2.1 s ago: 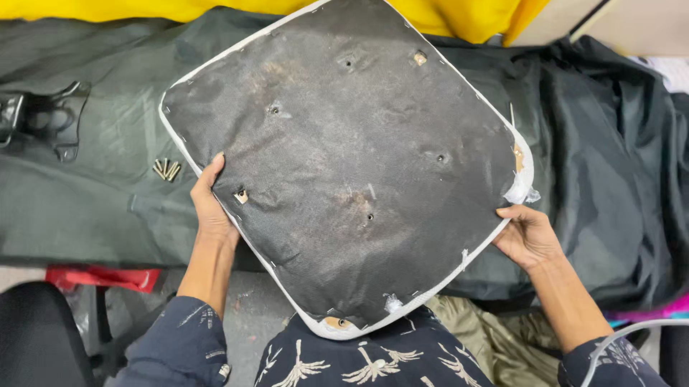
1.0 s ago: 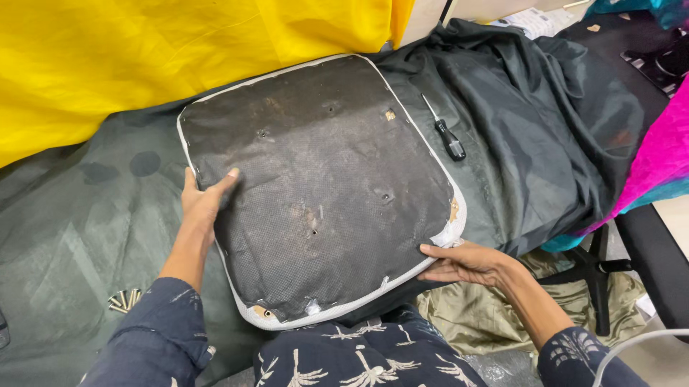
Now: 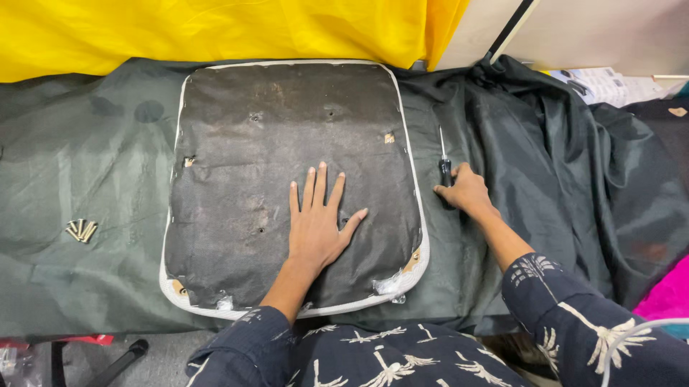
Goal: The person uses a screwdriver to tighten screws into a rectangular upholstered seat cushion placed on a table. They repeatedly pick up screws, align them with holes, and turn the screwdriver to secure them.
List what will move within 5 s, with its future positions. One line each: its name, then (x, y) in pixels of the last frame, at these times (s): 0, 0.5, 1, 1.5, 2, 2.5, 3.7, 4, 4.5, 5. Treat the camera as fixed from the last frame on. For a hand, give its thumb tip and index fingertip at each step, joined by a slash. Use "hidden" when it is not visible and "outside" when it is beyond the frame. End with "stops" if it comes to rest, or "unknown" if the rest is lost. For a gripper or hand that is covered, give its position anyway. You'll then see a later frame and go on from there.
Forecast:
black-handled screwdriver: (446, 170) (459, 92) (435, 91) (429, 91) (439, 93) (438, 89) (445, 88) (441, 88) (428, 85) (416, 82)
left hand: (362, 213)/(339, 173) (393, 179)/(366, 142) (396, 144)/(390, 129) (395, 146)/(393, 134) (396, 146)/(393, 132) (397, 145)/(393, 132) (401, 140)/(396, 136) stops
right hand: (436, 189)/(457, 174) (459, 98)/(483, 70) (433, 93)/(450, 49) (428, 91)/(439, 49) (436, 81)/(454, 57) (448, 72)/(446, 54) (454, 59)/(461, 48) (452, 58)/(454, 39) (424, 67)/(426, 53) (403, 74)/(414, 61)

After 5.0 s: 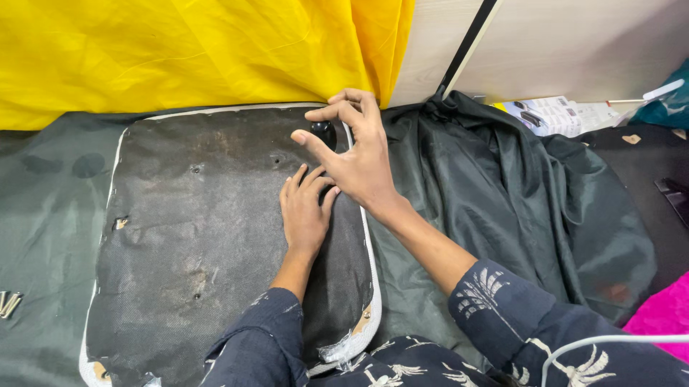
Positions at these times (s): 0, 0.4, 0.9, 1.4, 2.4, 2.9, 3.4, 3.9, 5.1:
black-handled screwdriver: (325, 140) (325, 144) (335, 139) (346, 139) (335, 145) (343, 142) (345, 140) (347, 145) (352, 142)
right hand: (310, 132)/(321, 119) (309, 134)/(321, 122) (315, 132)/(327, 116) (326, 125)/(340, 113) (323, 127)/(328, 112) (323, 124)/(328, 113) (325, 128)/(342, 115) (335, 121)/(347, 110) (340, 120)/(356, 109)

